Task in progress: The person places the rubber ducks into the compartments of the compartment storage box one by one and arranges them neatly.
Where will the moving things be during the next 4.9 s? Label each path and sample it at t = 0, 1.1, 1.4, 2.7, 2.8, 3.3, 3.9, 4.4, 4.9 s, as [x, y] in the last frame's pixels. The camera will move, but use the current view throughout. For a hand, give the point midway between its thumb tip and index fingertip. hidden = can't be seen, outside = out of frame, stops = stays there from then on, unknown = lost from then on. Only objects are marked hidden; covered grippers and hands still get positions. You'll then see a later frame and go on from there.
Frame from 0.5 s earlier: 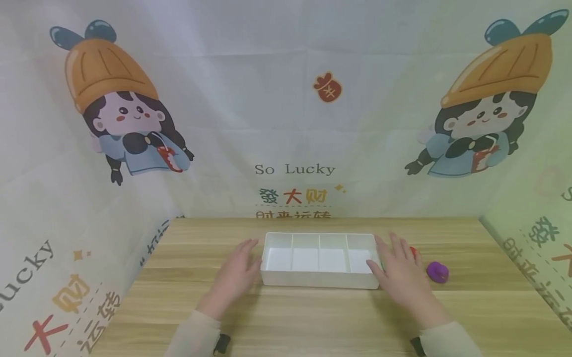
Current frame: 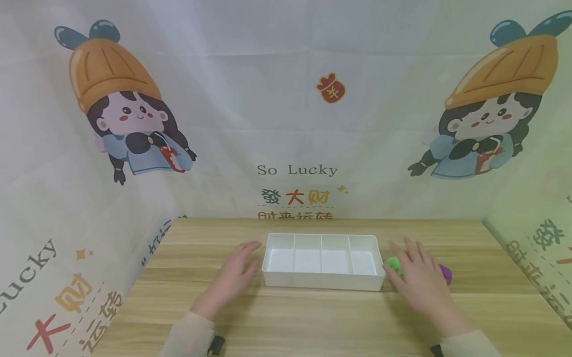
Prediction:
pink rubber duck: [418, 285] [418, 285] [418, 285] [418, 285] [418, 284] [414, 277] [406, 265] [391, 256] [374, 253]
right hand: [372, 248] [395, 268] [395, 275] [397, 277] [397, 275] [393, 269] [386, 258] [374, 249] [359, 247]

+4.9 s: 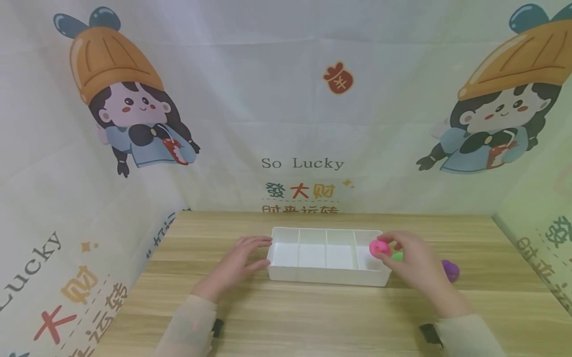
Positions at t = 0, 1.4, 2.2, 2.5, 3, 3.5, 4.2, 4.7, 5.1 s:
pink rubber duck: [380, 249] [348, 249] [330, 249] [323, 247] [313, 246] [304, 244] [292, 244] [286, 245] [286, 245]
right hand: [364, 243] [333, 244] [317, 244] [311, 242] [301, 240] [292, 238] [280, 239] [276, 239] [275, 239]

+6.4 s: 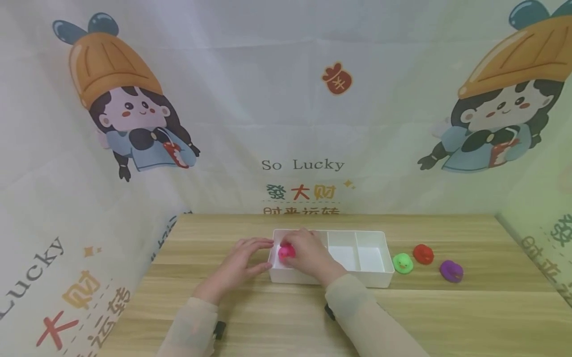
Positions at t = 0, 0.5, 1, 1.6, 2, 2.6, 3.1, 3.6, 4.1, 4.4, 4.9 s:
right hand: [275, 247] [275, 249] [276, 250] [275, 249] [275, 245] [281, 240] [292, 238] [305, 240] [312, 241] [317, 242] [324, 242]

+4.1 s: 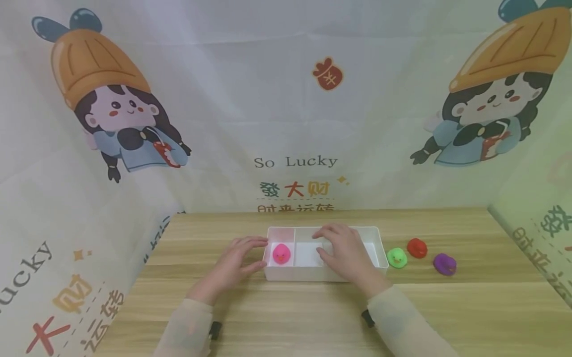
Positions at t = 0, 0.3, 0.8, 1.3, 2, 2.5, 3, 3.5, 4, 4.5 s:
right hand: [307, 238] [312, 240] [319, 239] [327, 239] [338, 237] [351, 236] [362, 236] [372, 235] [377, 241] [382, 246]

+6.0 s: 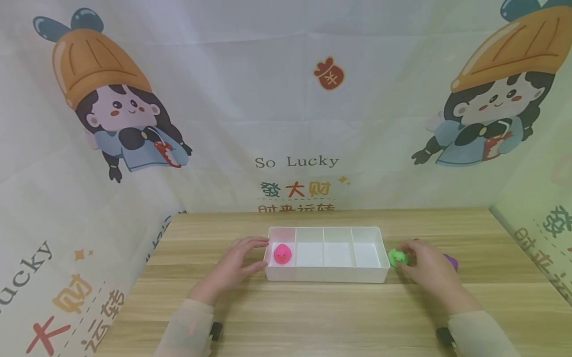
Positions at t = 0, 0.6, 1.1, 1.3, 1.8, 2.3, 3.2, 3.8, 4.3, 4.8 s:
green rubber duck: [398, 258] [398, 258] [398, 258] [398, 257] [399, 252] [399, 249] [400, 239] [392, 234] [380, 233] [370, 232]
right hand: [382, 252] [381, 252] [382, 249] [381, 249] [382, 244] [383, 241] [386, 233] [378, 230] [367, 228] [357, 228]

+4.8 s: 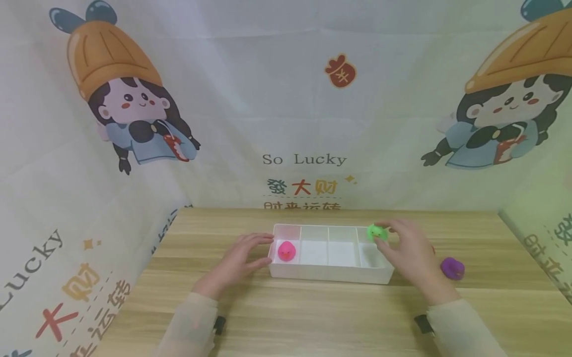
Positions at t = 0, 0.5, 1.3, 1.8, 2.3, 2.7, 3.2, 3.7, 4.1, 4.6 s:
green rubber duck: [377, 233] [367, 235] [353, 237] [348, 236] [341, 238] [335, 239] [325, 240] [319, 242] [318, 245] [314, 247]
right hand: [363, 228] [353, 229] [340, 230] [334, 231] [329, 232] [323, 233] [314, 234] [309, 236] [307, 239] [303, 241]

